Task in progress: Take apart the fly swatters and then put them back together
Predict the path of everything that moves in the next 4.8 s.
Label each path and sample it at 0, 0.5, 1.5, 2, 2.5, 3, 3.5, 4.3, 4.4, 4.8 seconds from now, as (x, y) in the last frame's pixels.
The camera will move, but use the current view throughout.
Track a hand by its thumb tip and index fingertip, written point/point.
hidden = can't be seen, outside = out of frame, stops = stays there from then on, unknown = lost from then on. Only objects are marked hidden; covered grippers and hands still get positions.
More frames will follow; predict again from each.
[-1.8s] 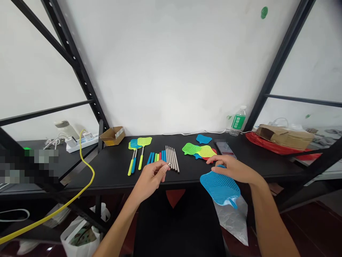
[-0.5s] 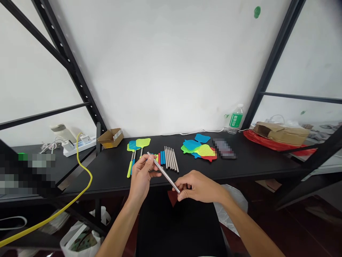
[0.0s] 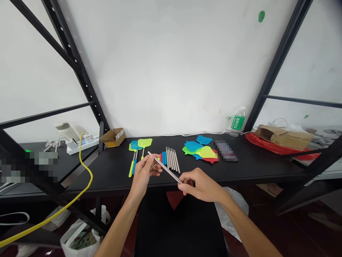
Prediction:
metal telescopic rod: (165, 168) (185, 156) (180, 160) stops
yellow-green swatter head: (145, 143) (145, 143) (145, 143) (143, 142) (167, 133) (232, 163) (238, 166) (243, 169) (246, 170) (242, 168)
metal telescopic rod: (143, 153) (143, 153) (143, 153) (143, 152) (156, 142) (196, 162) (197, 163) (194, 159) stops
yellow-green handle grip: (142, 158) (142, 158) (142, 158) (144, 162) (148, 151) (177, 162) (178, 163) (156, 153) (152, 147) (144, 157)
left hand: (155, 156)/(160, 157) (152, 159)/(152, 156) (142, 167)/(141, 162) (143, 165)/(145, 158) (138, 157)/(142, 152) (164, 166)/(169, 161) (161, 163)/(163, 165) (138, 152)/(139, 168) (137, 152)/(140, 163) (140, 161)/(139, 159)
right hand: (179, 187)/(182, 193) (190, 161)/(188, 168) (182, 170)/(187, 173) (183, 167)/(188, 173) (184, 165)/(188, 173) (197, 155)/(187, 161) (194, 156)/(194, 175) (200, 157)/(194, 168) (202, 154)/(195, 165) (199, 155)/(193, 167)

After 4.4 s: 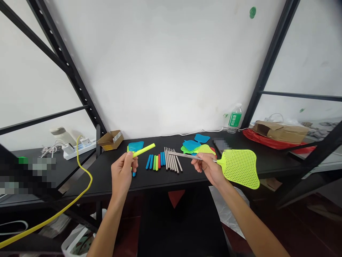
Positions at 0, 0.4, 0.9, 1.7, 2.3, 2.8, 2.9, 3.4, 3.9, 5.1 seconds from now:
yellow-green swatter head: (240, 168) (236, 167) (234, 166) (233, 165) (232, 165) (229, 165) (225, 165) (204, 162) (182, 156) (185, 170)
metal telescopic rod: (191, 157) (190, 159) (188, 160) (188, 161) (187, 162) (184, 166) (182, 172) (169, 173) (145, 170) (144, 177)
yellow-green handle grip: (143, 150) (140, 159) (147, 161) (146, 161) (149, 161) (149, 158) stops
left hand: (133, 154)/(137, 165) (138, 163)/(138, 160) (145, 166)/(144, 167) (146, 167)/(146, 165) (148, 167)/(149, 163) (153, 161)/(157, 157) (164, 166)/(168, 161) (170, 173)/(172, 173) (155, 168)/(161, 164) (165, 173)/(167, 175)
right hand: (198, 154)/(192, 164) (195, 154)/(190, 166) (194, 155)/(189, 167) (192, 156)/(189, 169) (192, 156)/(188, 169) (188, 159)/(186, 174) (184, 164)/(183, 181) (178, 176)/(176, 181) (195, 152)/(186, 151) (189, 168)/(183, 167)

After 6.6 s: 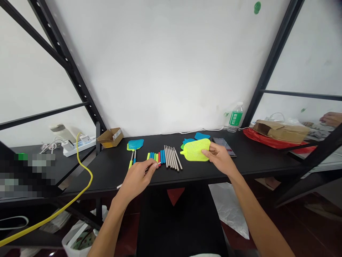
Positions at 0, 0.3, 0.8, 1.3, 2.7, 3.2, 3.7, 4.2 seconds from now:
yellow-green swatter head: (197, 150) (203, 162) (205, 148) stops
metal telescopic rod: (140, 175) (147, 175) (150, 178) (153, 178) (163, 177) (163, 179) (178, 155) (185, 157)
left hand: (158, 165)/(157, 173) (160, 165)/(159, 169) (160, 165)/(160, 166) (157, 161)/(156, 162) (152, 154)/(153, 158) (149, 154)/(152, 163) (142, 158)/(143, 156) (136, 165)/(135, 162)
right hand: (202, 152)/(198, 144) (205, 155)/(202, 151) (209, 150)/(211, 141) (204, 153)/(203, 149) (174, 211)/(164, 194) (173, 210)/(164, 197) (184, 171)/(179, 165) (188, 169)/(183, 164)

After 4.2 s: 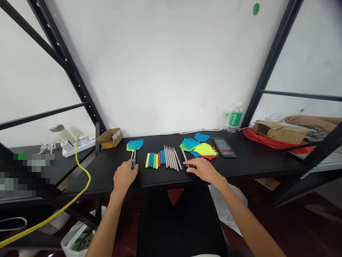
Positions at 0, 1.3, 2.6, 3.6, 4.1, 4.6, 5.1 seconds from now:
metal telescopic rod: (185, 158) (179, 158) (178, 156) stops
right hand: (188, 169)/(183, 164) (179, 170)/(179, 163) (175, 172)/(173, 162) (172, 170)/(169, 163) (179, 170)/(174, 159) (173, 171)/(172, 157) (177, 169)/(173, 157)

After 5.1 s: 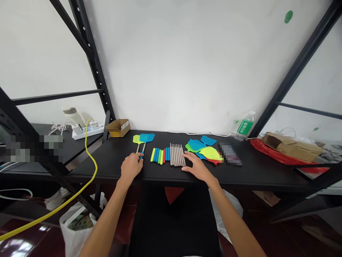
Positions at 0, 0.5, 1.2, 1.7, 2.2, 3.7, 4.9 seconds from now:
blue swatter head: (147, 138) (147, 138) (147, 138) (147, 138) (148, 138) (232, 161) (249, 177)
metal telescopic rod: (144, 148) (144, 148) (144, 148) (144, 148) (143, 146) (201, 162) (199, 166)
blue handle grip: (142, 156) (142, 156) (142, 156) (142, 156) (139, 153) (178, 160) (171, 161)
left hand: (141, 159)/(142, 156) (140, 159)/(142, 156) (141, 159)/(142, 156) (141, 159)/(142, 155) (138, 156)/(139, 149) (175, 163)/(174, 162) (154, 152)/(153, 170)
right hand: (182, 168)/(180, 155) (182, 166)/(180, 155) (182, 166)/(179, 164) (182, 165)/(180, 166) (189, 164)/(185, 163) (208, 154)/(195, 165) (203, 161)/(198, 173)

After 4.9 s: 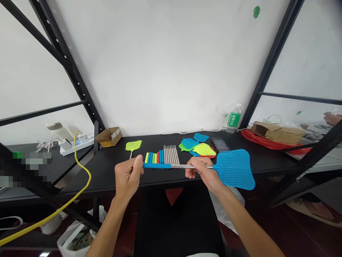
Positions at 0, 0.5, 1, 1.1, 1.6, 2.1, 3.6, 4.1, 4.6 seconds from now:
blue swatter head: (235, 169) (233, 154) (233, 141) (229, 138) (219, 134) (217, 139) (190, 162) (189, 165) (185, 159)
metal telescopic rod: (187, 166) (189, 158) (192, 150) (193, 152) (192, 160) (183, 167) (147, 175) (146, 180) (144, 177)
blue handle grip: (157, 166) (158, 160) (144, 150) (138, 152) (142, 159) (139, 159) stops
left hand: (141, 158)/(142, 176) (145, 158)/(145, 169) (138, 156)/(136, 152) (136, 157)/(135, 153) (142, 164)/(143, 164) (158, 161)/(160, 163) (167, 171)/(170, 169) (167, 171)/(167, 179) (165, 171)/(167, 168)
right hand: (191, 160)/(187, 173) (195, 156)/(193, 156) (204, 146)/(197, 146) (204, 146)/(198, 147) (203, 147)/(197, 149) (195, 151)/(186, 159) (196, 165)/(193, 160) (197, 161)/(192, 163) (194, 160)/(190, 156)

